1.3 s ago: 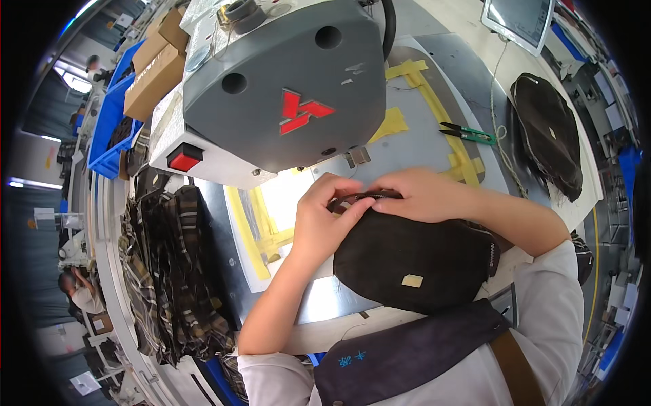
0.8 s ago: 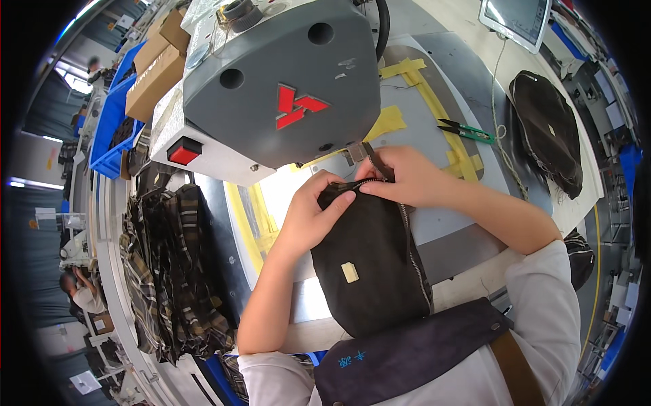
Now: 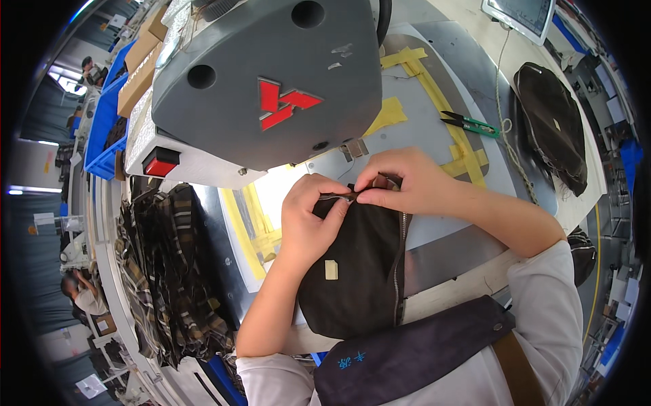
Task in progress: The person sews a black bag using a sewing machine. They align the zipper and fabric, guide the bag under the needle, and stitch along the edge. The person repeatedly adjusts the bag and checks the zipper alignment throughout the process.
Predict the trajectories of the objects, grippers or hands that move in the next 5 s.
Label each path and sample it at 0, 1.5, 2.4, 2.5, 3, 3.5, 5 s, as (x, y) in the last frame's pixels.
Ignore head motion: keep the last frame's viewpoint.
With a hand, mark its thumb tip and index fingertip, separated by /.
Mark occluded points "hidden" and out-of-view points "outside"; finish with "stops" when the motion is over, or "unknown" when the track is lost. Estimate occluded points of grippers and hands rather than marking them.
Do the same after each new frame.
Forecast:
black zippered bag: (356, 264) (362, 260) (370, 259) (370, 259) (370, 261) stops
right hand: (365, 197)/(360, 189) (363, 186)/(364, 180) (367, 192)/(368, 181) (367, 195)/(368, 184) (357, 185)/(362, 187) (365, 193)/(369, 188) (360, 184)/(363, 183)

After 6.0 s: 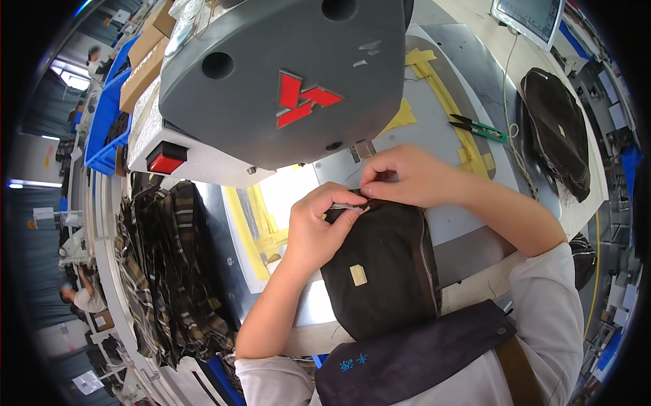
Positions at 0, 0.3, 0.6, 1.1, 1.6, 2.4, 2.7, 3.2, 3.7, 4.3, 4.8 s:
left hand: (356, 208)/(356, 201) (351, 197)/(344, 192) (357, 200)/(349, 191) (359, 195)/(351, 188) (352, 195)/(350, 189) (346, 192)/(343, 187) (351, 195)/(348, 190) (351, 197)/(345, 189) (350, 194)/(345, 190) (354, 196)/(350, 191) (352, 190)/(347, 184)

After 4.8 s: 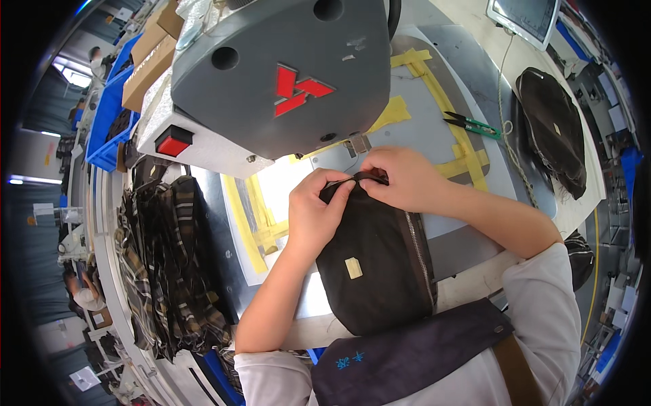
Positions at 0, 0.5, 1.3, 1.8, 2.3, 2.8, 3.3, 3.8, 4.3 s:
black zippered bag: (374, 255) (383, 242) (385, 228) stops
left hand: (348, 185)/(343, 179) (349, 165)/(342, 162) (345, 149)/(344, 138) (342, 145)/(346, 137) (343, 145)/(338, 137) (354, 185)/(348, 158) (359, 192)/(352, 160) stops
right hand: (365, 187)/(369, 177) (374, 157)/(377, 154) (378, 145)/(373, 142) (379, 152)/(367, 150) (376, 161)/(360, 154) (374, 154)/(365, 148) (376, 142)/(379, 132) (378, 141)/(379, 137) (375, 147)/(370, 147)

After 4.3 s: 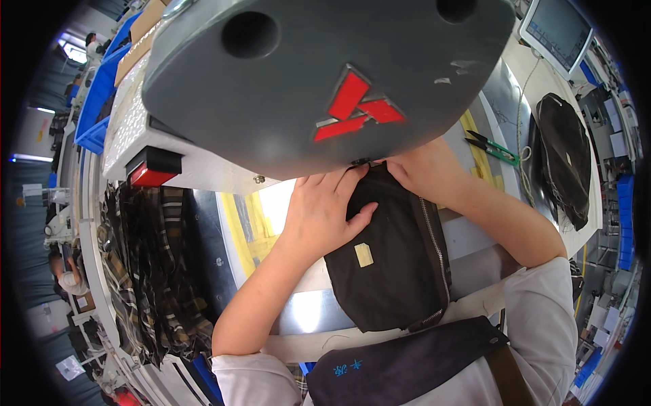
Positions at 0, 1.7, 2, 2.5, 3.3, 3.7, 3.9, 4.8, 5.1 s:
black zippered bag: (388, 249) (384, 248) (383, 248) (383, 244) (388, 247) (386, 246) (387, 247) (384, 243) (369, 252)
left hand: (366, 206)/(363, 171) (360, 205)/(359, 165) (359, 202)/(355, 163) (359, 198)/(353, 158) (360, 203)/(357, 169) (359, 200)/(356, 168) (358, 200)/(356, 166) (356, 194)/(352, 162) (332, 187)/(323, 169)
right hand: (390, 160)/(385, 160) (398, 179)/(380, 158) (396, 178)/(380, 158) (395, 171)/(384, 155) (401, 180)/(383, 160) (400, 178)/(382, 158) (400, 179)/(383, 159) (394, 169)/(386, 156) (379, 178)/(370, 167)

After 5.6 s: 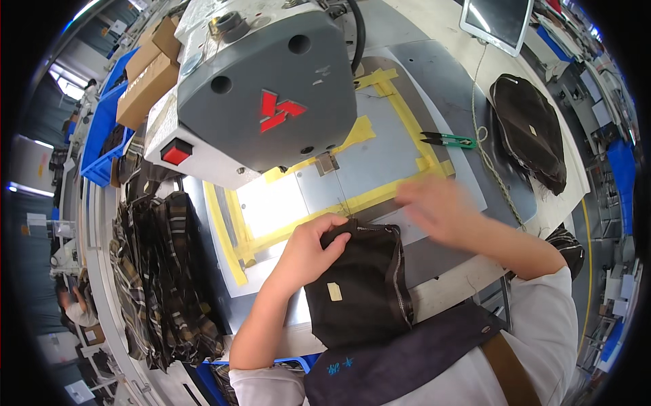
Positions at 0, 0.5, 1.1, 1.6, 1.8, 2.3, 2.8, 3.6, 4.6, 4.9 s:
black zippered bag: (359, 284) (358, 279) (354, 277) (353, 276) (353, 276) (358, 274) (358, 272) (360, 270) stops
green thread snips: (449, 140) (437, 147) (378, 180) (363, 183) (384, 152) (399, 124) stops
left hand: (345, 239)/(342, 228) (347, 232)/(345, 221) (345, 228)/(345, 225) (345, 228)/(345, 226) (344, 224)/(343, 224) (339, 223)/(336, 225) (338, 223)/(334, 216) (338, 238)/(335, 242) (343, 229)/(340, 221) (343, 226)/(339, 222)
right hand: (414, 213)/(405, 197) (446, 151)/(432, 136) (374, 199)/(372, 174) (361, 197)/(365, 184) (368, 171)/(372, 157) (362, 219)/(371, 215) (360, 222)/(364, 213) (373, 228)/(373, 229) (361, 214)/(359, 208) (360, 217)/(355, 208)

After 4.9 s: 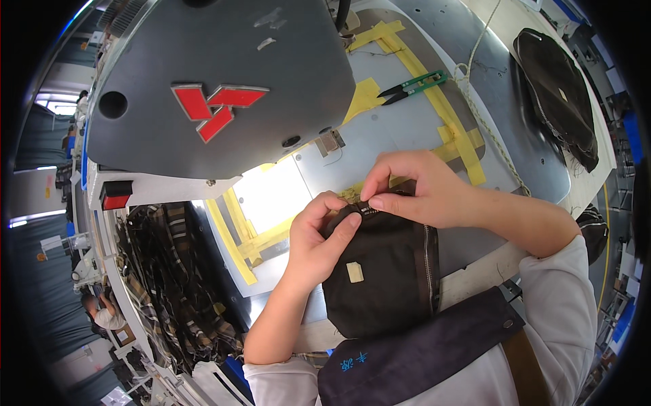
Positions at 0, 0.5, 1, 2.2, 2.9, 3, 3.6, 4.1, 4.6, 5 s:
black zippered bag: (381, 268) (386, 272) (386, 278) (392, 268) (396, 278) (397, 279) (351, 242) (371, 255) (395, 235) (397, 239)
left hand: (355, 216)/(350, 212) (356, 231)/(351, 221) (369, 233)/(364, 238) (357, 225)/(352, 230) (364, 231)/(353, 234) (363, 233)/(352, 236) (257, 241)/(255, 233) (358, 198)/(335, 176) (353, 182)/(341, 164) (344, 178)/(338, 168)
right hand: (374, 207)/(368, 195) (371, 228)/(377, 216) (376, 242)/(399, 225) (385, 209)/(398, 198) (383, 227)/(395, 207) (385, 225)/(397, 206) (409, 208)/(398, 173) (357, 198)/(342, 174) (372, 167)/(372, 154) (365, 158)/(364, 149)

